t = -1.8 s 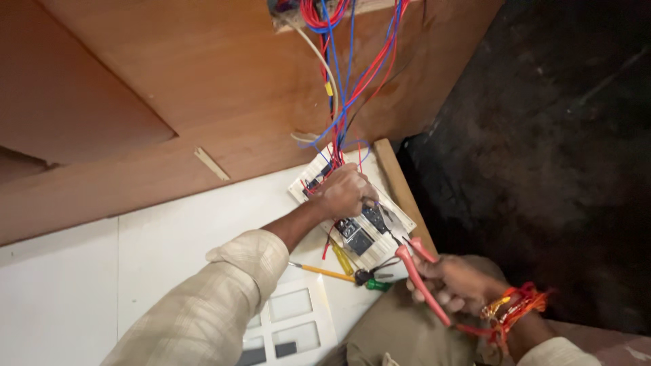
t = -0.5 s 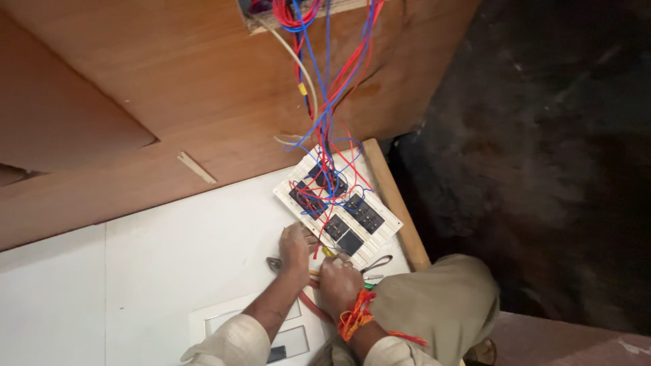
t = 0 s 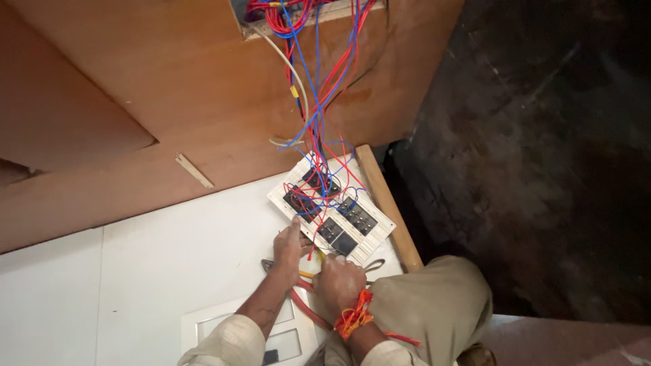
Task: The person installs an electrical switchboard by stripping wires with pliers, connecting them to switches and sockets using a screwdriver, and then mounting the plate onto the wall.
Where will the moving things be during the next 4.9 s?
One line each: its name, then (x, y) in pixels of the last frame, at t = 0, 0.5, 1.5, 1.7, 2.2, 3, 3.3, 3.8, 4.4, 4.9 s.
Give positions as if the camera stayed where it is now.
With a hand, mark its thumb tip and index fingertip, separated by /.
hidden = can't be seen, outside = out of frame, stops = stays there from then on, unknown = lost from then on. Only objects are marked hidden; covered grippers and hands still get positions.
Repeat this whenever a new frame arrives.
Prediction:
yellow-handled tester screwdriver: (322, 257) (392, 231) (379, 198) (375, 200) (381, 205) (374, 204) (374, 206) (377, 146) (364, 149) (383, 158)
red wire: (346, 168) (346, 168) (346, 168) (346, 168) (346, 168) (346, 168) (346, 168) (346, 168) (338, 151) (344, 149)
left hand: (298, 220)/(310, 225) (316, 239)/(322, 225) (335, 249)/(335, 247) (332, 248)/(334, 246) (335, 251)/(336, 252) (330, 247)/(332, 246) (334, 251)/(336, 250) (338, 254)/(339, 253) (329, 252)/(331, 252) (334, 252)/(333, 250)
right hand: (320, 275)/(330, 270) (403, 228)/(400, 223) (374, 198)/(395, 185) (368, 198)/(387, 193) (376, 204)/(392, 205) (373, 206)/(377, 203) (367, 206)/(378, 197) (376, 156)/(379, 151) (358, 169)/(365, 160) (364, 162)/(372, 159)

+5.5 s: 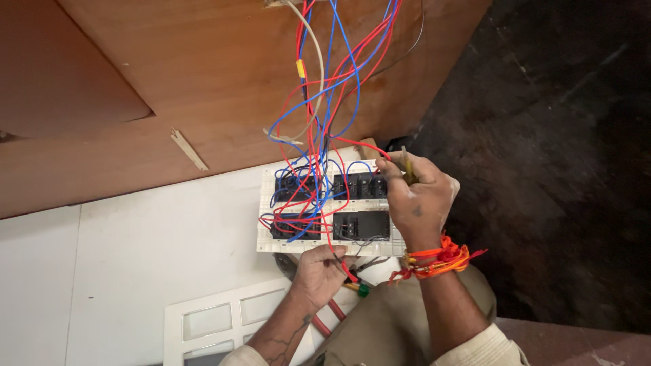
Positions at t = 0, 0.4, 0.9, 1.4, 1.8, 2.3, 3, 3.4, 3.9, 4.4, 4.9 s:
yellow-handled tester screwdriver: (408, 166) (400, 158) (383, 166) (377, 173) (362, 177) (394, 155) (389, 158) (390, 157) (387, 161) (399, 157) (402, 151)
red wire: (364, 144) (366, 152) (360, 154) (357, 151) (350, 157) (367, 152) (370, 150) (374, 148) (370, 150) (372, 151) (374, 147)
left hand: (337, 249)/(339, 244) (335, 254)/(334, 250) (330, 246)/(328, 245) (329, 246)/(329, 243) (330, 248)/(331, 245) (328, 246)/(328, 245) (329, 247)/(327, 247) (330, 248)/(327, 248) (337, 252)/(335, 249) (333, 253)/(331, 252) (337, 255)/(335, 257)
right hand: (384, 158)/(388, 155) (384, 175)/(395, 169) (373, 183)/(385, 175) (374, 183)/(379, 176) (371, 181)/(374, 181) (378, 179)/(391, 171) (383, 172)/(391, 168) (389, 169)/(398, 166) (388, 175)/(399, 171) (379, 184)/(385, 175) (384, 180)/(394, 177)

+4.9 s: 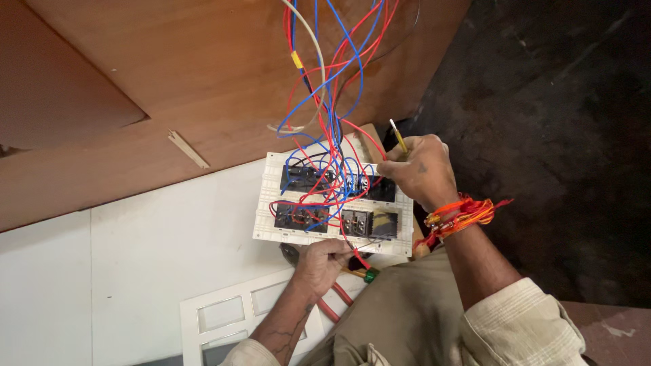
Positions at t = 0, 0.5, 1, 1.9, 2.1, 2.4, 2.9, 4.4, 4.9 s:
yellow-handled tester screwdriver: (399, 137) (397, 137) (397, 140) (401, 146) (404, 147) (395, 152) (401, 151) (388, 154) (390, 150)
white switchboard with wired switches: (335, 203) (336, 206) (339, 208) (337, 206) (331, 204) (327, 207) (316, 206) stops
left hand: (341, 244)/(339, 247) (343, 246)/(344, 247) (345, 248)/(343, 247) (343, 246)/(338, 246) (339, 244)/(335, 243) (335, 245)/(332, 239) (319, 249)/(317, 238) (323, 252)/(322, 246) (316, 250)/(314, 246)
right hand: (382, 167)/(391, 164) (385, 167)/(394, 165) (382, 174)/(391, 167) (380, 179)/(385, 173) (386, 176)/(395, 169) (374, 181)/(377, 177) (387, 175)/(392, 171) (379, 177)/(385, 172) (378, 175)/(384, 170)

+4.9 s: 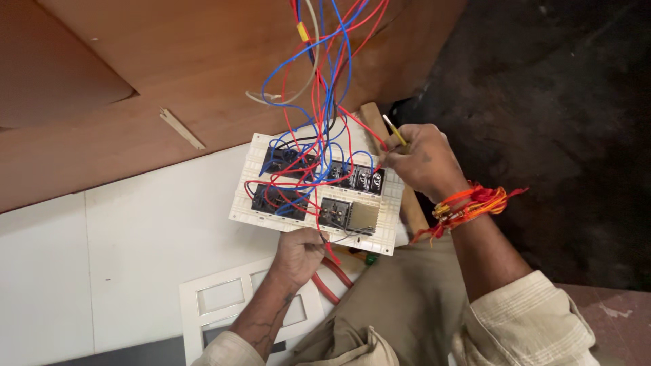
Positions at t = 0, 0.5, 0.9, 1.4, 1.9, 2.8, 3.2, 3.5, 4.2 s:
yellow-handled tester screwdriver: (396, 133) (393, 129) (389, 133) (389, 132) (382, 140) (382, 146) (391, 144) (410, 126) (401, 168)
white switchboard with wired switches: (318, 194) (324, 196) (326, 198) (329, 198) (321, 191) (312, 180) (305, 176) (305, 174) (312, 179)
red wire: (366, 128) (370, 129) (370, 133) (369, 132) (358, 119) (337, 114) (341, 111) (352, 82) (352, 82)
left hand: (317, 235)/(315, 232) (314, 235)/(315, 232) (315, 237)/(314, 234) (318, 233)/(315, 224) (319, 232)/(315, 230) (315, 221)/(312, 217) (318, 217)/(315, 212) (320, 217)/(317, 215) (323, 228)/(320, 224)
right hand: (383, 159)/(389, 154) (390, 163)/(390, 151) (386, 164)/(392, 152) (383, 162)/(381, 153) (386, 147)/(384, 139) (372, 150)/(376, 143) (372, 149)/(384, 148) (389, 142)/(404, 119) (383, 172)/(393, 161)

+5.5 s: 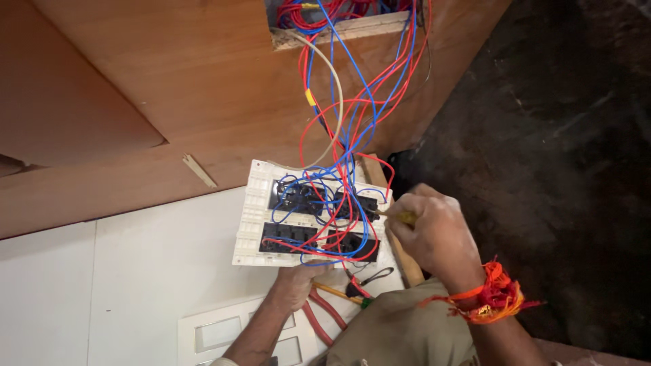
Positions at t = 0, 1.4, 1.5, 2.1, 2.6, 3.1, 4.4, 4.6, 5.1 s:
red-handled pliers: (313, 305) (313, 305) (313, 305) (310, 298) (305, 298) (299, 318) stops
yellow-handled tester screwdriver: (399, 216) (379, 240) (374, 245) (359, 260) stops
white switchboard with wired switches: (312, 217) (298, 211) (304, 209) (306, 207) (313, 209) (325, 209) (329, 214) (331, 209) (315, 216)
left hand: (329, 267)/(327, 248) (308, 247)/(309, 247) (314, 244)/(315, 244) (314, 240)/(316, 241) (317, 240)/(318, 238) (328, 250)/(328, 248) (331, 252)/(331, 253) (333, 249)/(333, 250) (333, 260)/(332, 254)
right hand: (388, 219)/(391, 212) (375, 249)/(381, 236) (361, 251)/(368, 241) (308, 331)/(322, 290) (300, 320)/(313, 291) (304, 331)/(309, 310) (306, 334)/(314, 321) (305, 333)/(316, 319) (308, 333)/(313, 299)

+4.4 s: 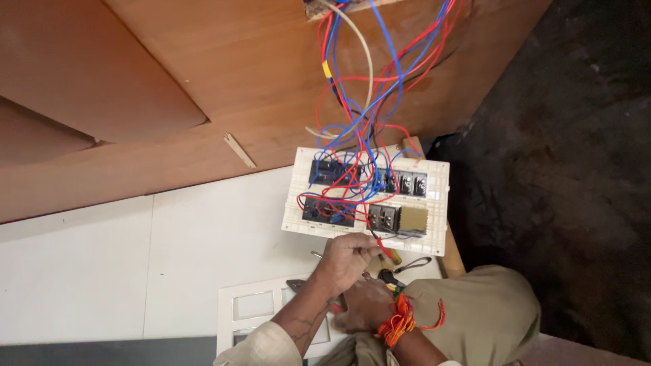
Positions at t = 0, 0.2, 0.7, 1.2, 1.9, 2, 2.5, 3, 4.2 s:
red-handled pliers: (334, 304) (335, 304) (332, 300) (330, 296) (333, 291) (332, 288) (335, 285) (477, 228) (450, 190)
white switchboard with wired switches: (367, 200) (370, 195) (355, 203) (354, 197) (366, 194) (390, 194) stops
left hand: (368, 240)/(368, 241) (370, 237)/(370, 238) (371, 248)/(370, 243) (361, 235)/(362, 233) (358, 236)/(359, 233) (350, 231)/(351, 234) (408, 131)/(410, 132) (383, 155)/(395, 155) (383, 163)/(392, 162)
right hand: (341, 320)/(349, 308) (340, 319)/(352, 306) (342, 319)/(349, 286) (345, 319)/(348, 286) (345, 314)/(350, 283) (341, 309)/(346, 282) (354, 308)/(348, 284) (450, 262)/(442, 250) (449, 207)/(470, 186)

